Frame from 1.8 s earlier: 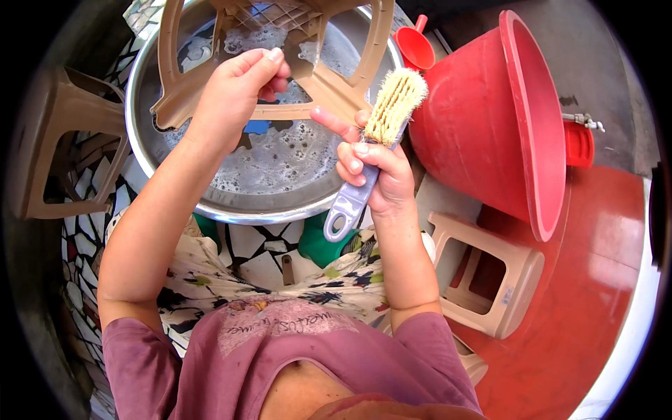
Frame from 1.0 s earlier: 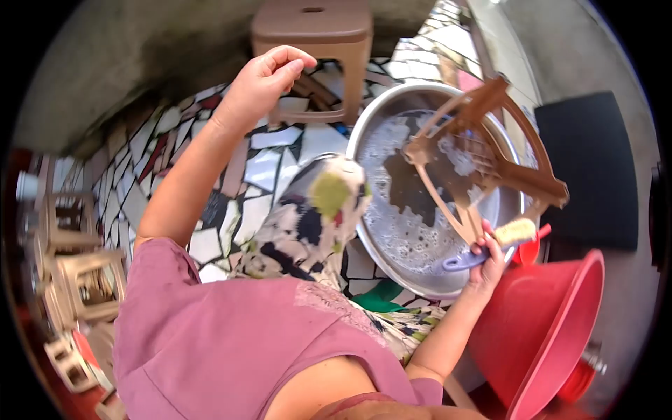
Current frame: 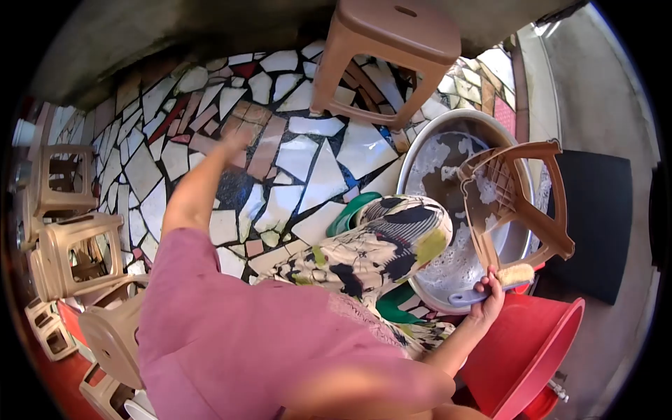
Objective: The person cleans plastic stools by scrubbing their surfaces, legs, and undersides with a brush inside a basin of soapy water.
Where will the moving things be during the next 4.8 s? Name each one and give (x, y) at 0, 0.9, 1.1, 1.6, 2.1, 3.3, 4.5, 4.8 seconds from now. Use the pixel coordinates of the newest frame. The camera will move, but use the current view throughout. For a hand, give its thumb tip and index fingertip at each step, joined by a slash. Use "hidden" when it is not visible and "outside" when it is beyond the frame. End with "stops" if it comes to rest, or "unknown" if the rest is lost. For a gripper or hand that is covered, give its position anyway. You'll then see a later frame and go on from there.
purple-handled scrub brush: (494, 285) (491, 283) (494, 286) (526, 287) (525, 292) (512, 284) (474, 260) (518, 255)
tan plastic stool: (512, 202) (512, 202) (512, 202) (512, 202) (512, 202) (508, 205) (502, 186) (509, 180)
right hand: (491, 277)/(494, 269) (490, 275)/(496, 266) (492, 277)/(499, 268) (524, 275)/(529, 270) (525, 281)/(526, 280) (507, 279)/(519, 286) (484, 274)/(482, 263) (513, 265)/(521, 256)

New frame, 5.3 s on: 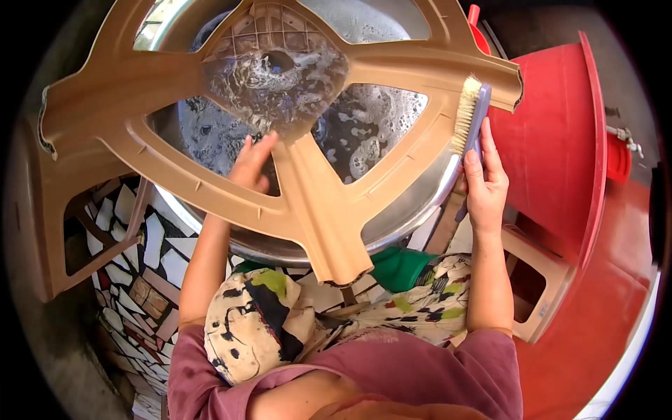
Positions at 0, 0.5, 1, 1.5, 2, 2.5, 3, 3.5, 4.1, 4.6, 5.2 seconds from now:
purple-handled scrub brush: (471, 136) (504, 127) (411, 149) (360, 181) (326, 202) (328, 205) (329, 207) (331, 209) (334, 211) (348, 206) (346, 192)
tan plastic stool: (278, 105) (280, 98) (272, 105) (329, 156) (345, 177) (352, 171) (342, 183) (344, 188) (350, 187) (364, 182) (355, 180)
left hand: (268, 167)/(270, 139) (288, 159)/(289, 150) (204, 101)/(234, 102) (309, 165)/(302, 169) (315, 231)/(290, 214) (289, 231)/(303, 209) (290, 234)/(305, 217) (295, 242)/(313, 223) (294, 239)/(313, 222) (295, 238)/(318, 221) (309, 248)/(309, 220)
right hand: (466, 155)/(481, 125) (507, 135)/(515, 110) (415, 163)/(418, 134) (346, 179)/(343, 165) (338, 203)/(329, 199) (337, 197)/(337, 194) (338, 202)/(341, 200) (342, 215)/(345, 216) (345, 212)/(344, 210) (355, 209)/(359, 206) (354, 202)/(355, 194)

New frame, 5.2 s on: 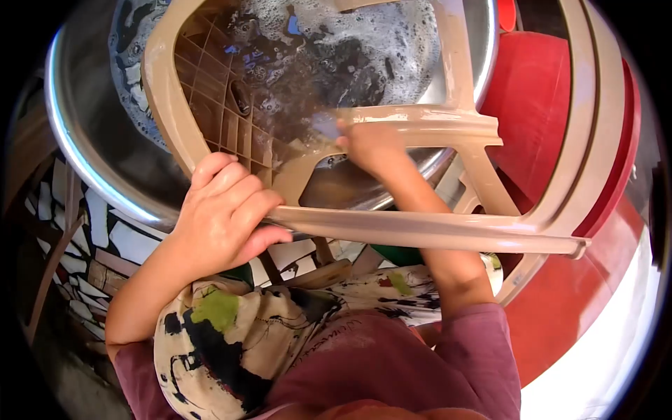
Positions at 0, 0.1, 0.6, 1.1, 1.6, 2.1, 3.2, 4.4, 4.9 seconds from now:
purple-handled scrub brush: (330, 126) (344, 118) (368, 131) (390, 198) (349, 122) (289, 225) (295, 211) (296, 219) (326, 160)
tan plastic stool: (368, 126) (369, 121) (376, 115) (351, 111) (379, 120) (343, 169) (382, 210) (368, 205) (375, 195)
right hand: (341, 141)/(343, 128) (356, 137)/(357, 114) (375, 145)/(365, 148) (404, 213)/(404, 193) (364, 134)/(360, 120) (320, 200)/(306, 190) (327, 210)/(317, 197) (326, 220)/(318, 207) (335, 178)/(328, 164)

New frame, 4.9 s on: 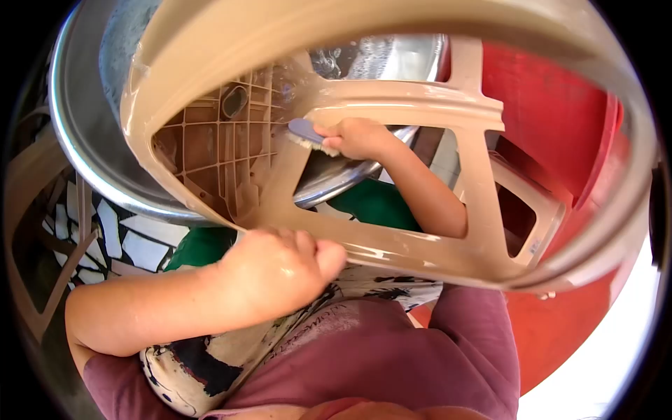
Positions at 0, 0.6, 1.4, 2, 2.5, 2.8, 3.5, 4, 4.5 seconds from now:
purple-handled scrub brush: (312, 135) (311, 136) (300, 112) (312, 87) (331, 110) (296, 153) (314, 153) (346, 125) (473, 145)
tan plastic stool: (352, 142) (367, 95) (323, 59) (337, 64) (363, 62) (385, 86) (384, 99) (348, 78) (332, 18)
left hand: (299, 261)/(301, 256) outside (239, 162)/(202, 147) (290, 194)/(279, 194) (299, 195)/(293, 190) (312, 204)/(309, 200) (307, 204)/(306, 203) (318, 191)/(300, 179) (159, 40)/(158, 31)
right hand: (323, 151)/(315, 140) (328, 148)/(322, 134) (332, 150)/(323, 123) (328, 85)/(329, 79) (343, 115)/(335, 110) (320, 154)/(310, 147) (334, 150)/(326, 144) (363, 139)/(362, 121) (473, 170)/(478, 146)

